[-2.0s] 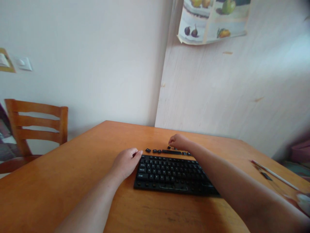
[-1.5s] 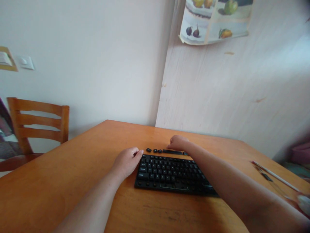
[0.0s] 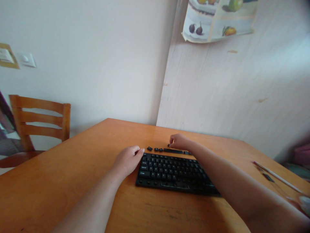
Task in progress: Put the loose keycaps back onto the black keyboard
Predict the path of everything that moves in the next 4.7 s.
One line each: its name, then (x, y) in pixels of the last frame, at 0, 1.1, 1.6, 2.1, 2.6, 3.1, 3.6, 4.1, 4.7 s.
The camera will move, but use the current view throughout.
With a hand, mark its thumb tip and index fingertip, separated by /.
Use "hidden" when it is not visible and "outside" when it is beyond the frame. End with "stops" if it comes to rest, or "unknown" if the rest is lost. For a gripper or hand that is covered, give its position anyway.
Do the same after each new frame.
small black keycap: (169, 145) (170, 141) (165, 149) (157, 152) (164, 154) (184, 175) (182, 177) (182, 179) hidden
left hand: (144, 150)/(138, 159) (144, 150)/(139, 159) (154, 151)/(154, 151) (157, 153)/(158, 153) (155, 150)/(157, 152) (147, 144)/(145, 150) (146, 145)/(145, 151) (147, 146)/(146, 151) (148, 147)/(146, 152)
right hand: (172, 146)/(172, 145) (172, 143)/(171, 140) (168, 152)/(167, 149) (159, 156)/(159, 151) (168, 158)/(166, 155) (185, 180)/(182, 177) (184, 180)/(183, 181) (183, 181)/(186, 185) (184, 179)/(187, 186)

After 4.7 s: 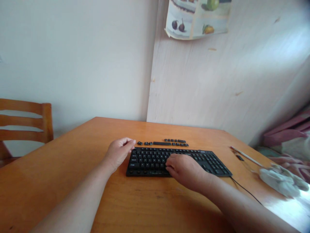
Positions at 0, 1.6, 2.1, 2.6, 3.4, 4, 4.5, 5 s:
small black keycap: (166, 140) (166, 140) (166, 140) (166, 140) (166, 139) (165, 139) (169, 148) (174, 164)
left hand: (136, 141)/(135, 146) (124, 140)/(121, 143) (138, 132)/(134, 135) (163, 137)/(162, 137) (165, 140)/(164, 140) (164, 139)/(162, 140) (167, 150)/(165, 149) (171, 166)/(170, 165)
right hand: (170, 166)/(172, 171) (218, 147)/(219, 155) unknown

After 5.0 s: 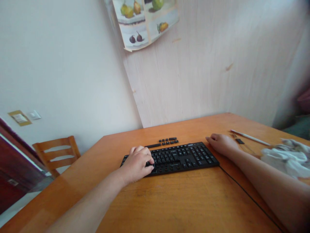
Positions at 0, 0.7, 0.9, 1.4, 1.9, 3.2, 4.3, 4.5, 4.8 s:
left hand: (152, 168)/(153, 166) (153, 167)/(153, 167) (153, 167)/(153, 168) (153, 167)/(153, 169) (153, 167)/(153, 171) (160, 181)/(155, 168) (158, 173)/(153, 166) (153, 152)/(151, 149) (154, 140)/(154, 139)

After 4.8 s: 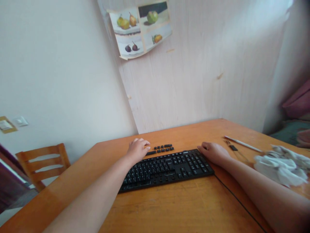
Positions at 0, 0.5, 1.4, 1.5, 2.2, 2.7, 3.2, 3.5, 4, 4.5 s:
small black keycap: (155, 148) (156, 148) (151, 151) (149, 157) (151, 175) (151, 177) hidden hidden hidden hidden
left hand: (149, 148)/(149, 146) (154, 148)/(154, 147) (151, 154)/(151, 153) (149, 160)/(150, 159) (152, 178)/(153, 177) (152, 178)/(152, 182) (150, 184)/(153, 178) (151, 184)/(153, 180) (144, 183)/(153, 181) (146, 182)/(153, 181)

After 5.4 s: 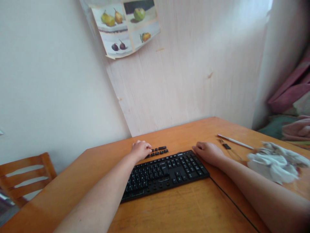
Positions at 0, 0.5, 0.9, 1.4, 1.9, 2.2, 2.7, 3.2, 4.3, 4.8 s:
small black keycap: (153, 150) (153, 150) (153, 150) (153, 150) (149, 154) (148, 174) (149, 183) (149, 184) hidden hidden
left hand: (151, 151)/(151, 149) (152, 150)/(152, 151) (153, 151)/(152, 151) (153, 151)/(152, 151) (149, 156)/(148, 155) (148, 175)/(147, 174) (149, 184)/(149, 184) (150, 184)/(151, 186) (162, 200)/(153, 190) (156, 199)/(152, 188)

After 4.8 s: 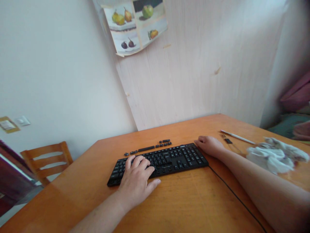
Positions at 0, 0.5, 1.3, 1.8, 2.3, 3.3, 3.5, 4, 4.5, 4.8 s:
small black keycap: (160, 142) (160, 142) (160, 142) (160, 141) (157, 143) (158, 165) (158, 165) (158, 166) hidden hidden
left hand: (159, 180)/(155, 171) (155, 161)/(153, 158) (159, 142)/(160, 140) (159, 142)/(159, 142) (156, 145)/(156, 145) (158, 168)/(158, 167) (158, 167)/(158, 167) (158, 168)/(159, 169) (158, 167)/(160, 170) (159, 171)/(162, 171)

